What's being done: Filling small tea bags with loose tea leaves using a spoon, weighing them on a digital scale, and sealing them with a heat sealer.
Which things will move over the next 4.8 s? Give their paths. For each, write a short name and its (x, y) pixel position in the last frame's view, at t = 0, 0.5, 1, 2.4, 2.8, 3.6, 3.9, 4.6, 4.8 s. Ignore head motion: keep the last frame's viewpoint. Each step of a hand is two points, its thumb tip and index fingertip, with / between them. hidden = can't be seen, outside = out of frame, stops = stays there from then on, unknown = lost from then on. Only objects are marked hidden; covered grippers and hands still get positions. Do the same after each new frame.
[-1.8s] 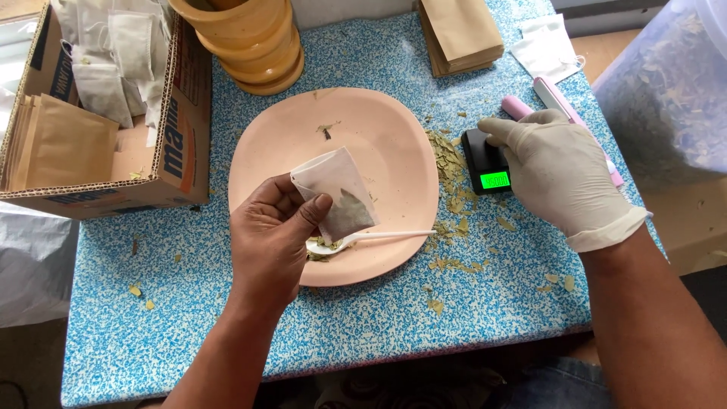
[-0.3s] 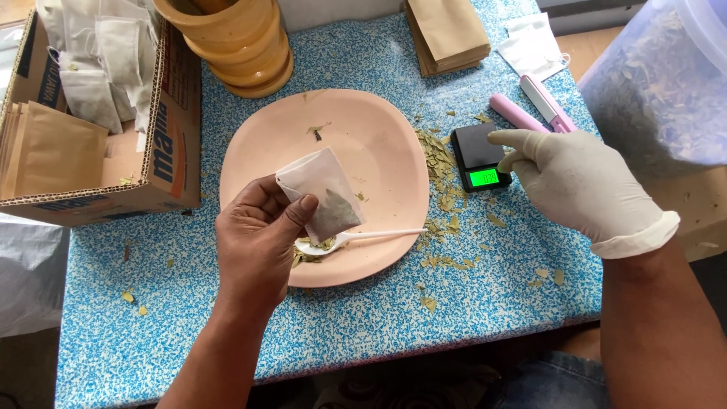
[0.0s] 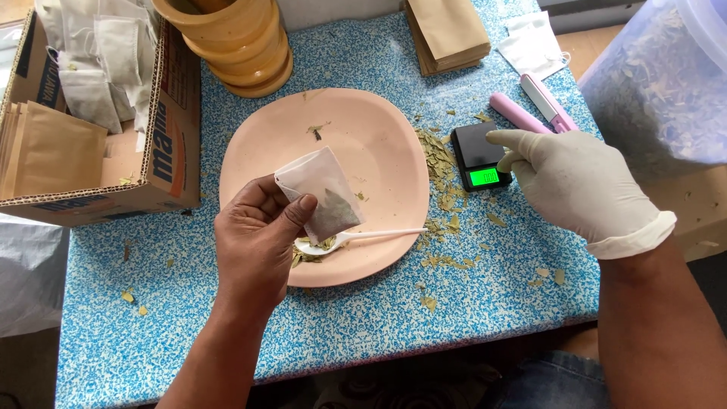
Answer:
white tea bag with leaves: (321, 194) (323, 195) (321, 195) (312, 183) (311, 183) (311, 185) (324, 188) (334, 193) (334, 192)
left hand: (312, 201)/(301, 177) (315, 201)/(303, 176) (313, 201)/(300, 177) (305, 190)/(292, 167) (304, 191)/(291, 169) (304, 192)/(291, 169) (317, 196)/(305, 173) (329, 200)/(317, 175) (329, 200)/(317, 176)
right hand: (517, 159)/(489, 138) (492, 155)/(469, 138) (518, 150)/(463, 127) (521, 144)/(490, 126) (520, 160)/(492, 138) (514, 158)/(490, 138) (429, 179)/(419, 142) (359, 215)/(353, 187) (359, 216)/(353, 189)

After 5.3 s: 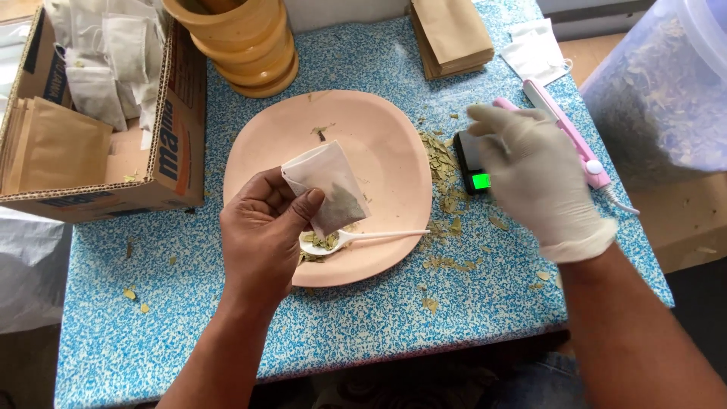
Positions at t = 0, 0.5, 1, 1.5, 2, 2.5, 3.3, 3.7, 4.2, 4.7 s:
white tea bag with leaves: (327, 187) (323, 187) (323, 188) (322, 188) (322, 187) (320, 188) (324, 187) (333, 193) (334, 194) (390, 145)
right hand: (475, 143)/(466, 109) (499, 143)/(474, 127) (506, 146)/(476, 128) (501, 143)/(477, 122) (524, 158)/(503, 137) (511, 165)/(495, 145) (504, 160)/(488, 138) (375, 210)/(369, 172) (361, 214)/(355, 189) (409, 172)/(403, 157)

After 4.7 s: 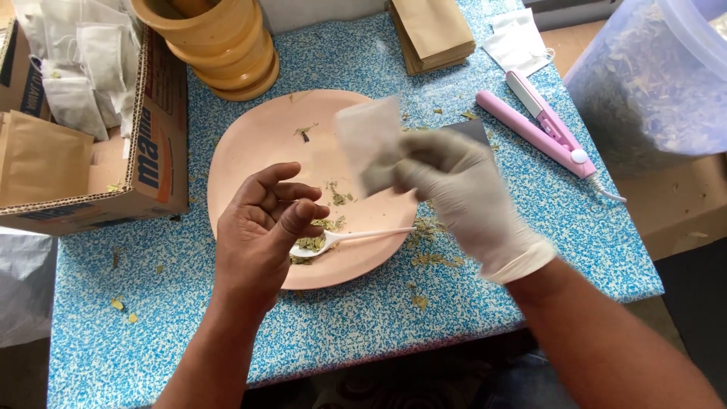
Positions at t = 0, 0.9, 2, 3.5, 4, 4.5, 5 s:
white tea bag with leaves: (373, 142) (476, 121) (470, 132) stops
left hand: (312, 206)/(298, 171) (303, 199)/(300, 173) stops
right hand: (393, 169)/(386, 154) (490, 138)/(494, 117) (488, 105)/(497, 114) (486, 102)/(496, 115) (494, 126)/(497, 121) (489, 133)/(495, 123) (488, 137)/(492, 118)

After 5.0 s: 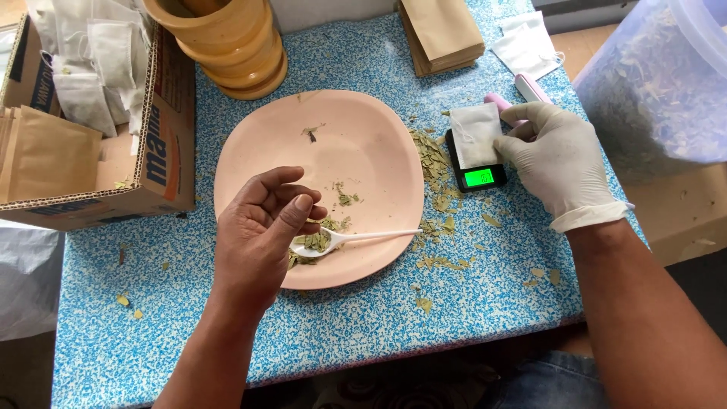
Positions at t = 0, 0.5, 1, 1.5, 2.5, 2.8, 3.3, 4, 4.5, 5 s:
white tea bag with leaves: (476, 135) (411, 125) (277, 191) (208, 185) (263, 199) (291, 210) (304, 212) (303, 195) (317, 213) (317, 202)
white plastic spoon: (351, 237) (351, 237) (351, 237) (350, 237) (380, 157) (355, 174) (349, 197) (362, 187) (367, 203) (368, 199)
left hand: (305, 199)/(303, 173) (303, 199)/(301, 172) (281, 188)/(286, 173) (211, 182)/(220, 170) (258, 198)/(265, 202) (284, 207)/(283, 229) (302, 212)/(300, 210) (296, 232)/(283, 173) (295, 230)/(297, 179) (300, 227)/(296, 182)
right hand: (495, 139)/(499, 120) (436, 144)/(438, 105) (327, 206)/(320, 164) (350, 245)/(353, 227) (381, 172)/(379, 152) (369, 177)/(361, 167) (372, 183)/(356, 191) (375, 193)/(367, 178) (383, 203)/(366, 193) (376, 212)/(368, 195)

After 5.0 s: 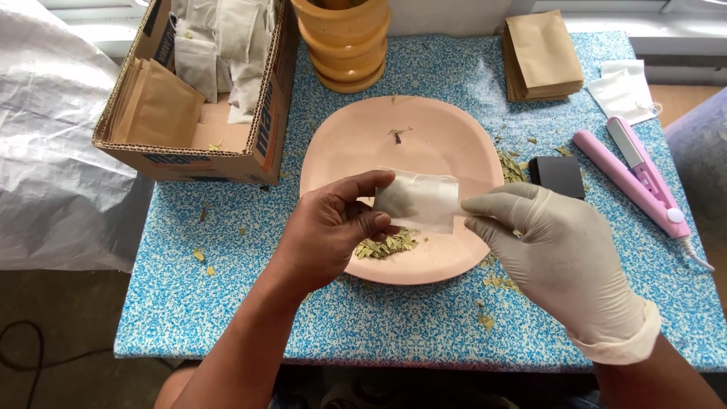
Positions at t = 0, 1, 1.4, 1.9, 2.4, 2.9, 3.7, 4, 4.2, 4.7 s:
white tea bag with leaves: (417, 201) (411, 201) (411, 203) (408, 202) (401, 193) (409, 202) (409, 208) (407, 206) (408, 213) (399, 198)
white plastic spoon: (462, 208) (453, 211) (453, 213) (449, 214) (458, 208) (452, 216) (450, 216) (452, 217) (449, 220) (458, 213)
left hand: (388, 222)/(391, 178) (390, 219)/(387, 174) (390, 218)/(386, 172) (386, 217)/(382, 170) (381, 213)/(374, 167) (386, 219)/(382, 171) (387, 220)/(384, 174) (381, 219)/(381, 174) (385, 222)/(386, 175) (374, 215)/(373, 169)
right hand: (470, 222)/(465, 205) (454, 227)/(452, 211) (458, 229)/(453, 214) (455, 229)/(453, 213) (466, 226)/(464, 207) (459, 232)/(457, 214) (455, 232)/(453, 215) (460, 234)/(458, 215) (454, 236)/(452, 219) (467, 229)/(463, 209)

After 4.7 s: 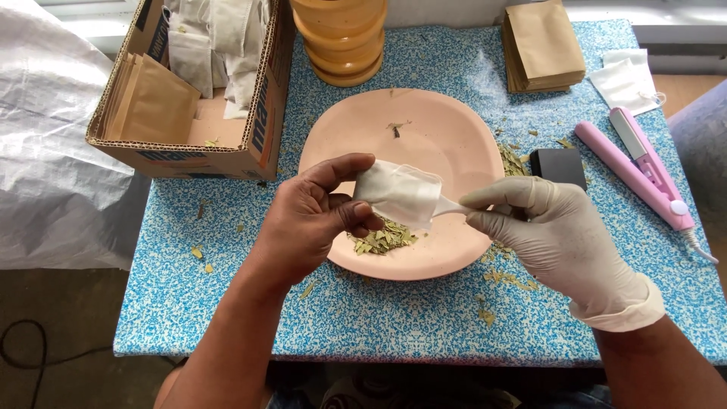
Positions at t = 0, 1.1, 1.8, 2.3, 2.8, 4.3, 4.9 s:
white tea bag with leaves: (398, 193) (394, 211) (382, 191) (372, 188) (365, 178) (423, 194) (436, 196)
white plastic spoon: (458, 208) (442, 221) (462, 206) (469, 202) (474, 198) (430, 231) (430, 231)
left hand: (372, 211)/(371, 164) (386, 220)/(389, 177) (369, 205)/(372, 167) (360, 198)/(361, 162) (362, 196)/(348, 157) (393, 201)/(411, 200) (408, 219)/(403, 183)
right hand: (467, 224)/(463, 205) (452, 235)/(447, 218) (469, 221)/(466, 203) (476, 217)/(473, 198) (484, 213)/(482, 195) (439, 211)/(438, 193) (452, 207)/(446, 195)

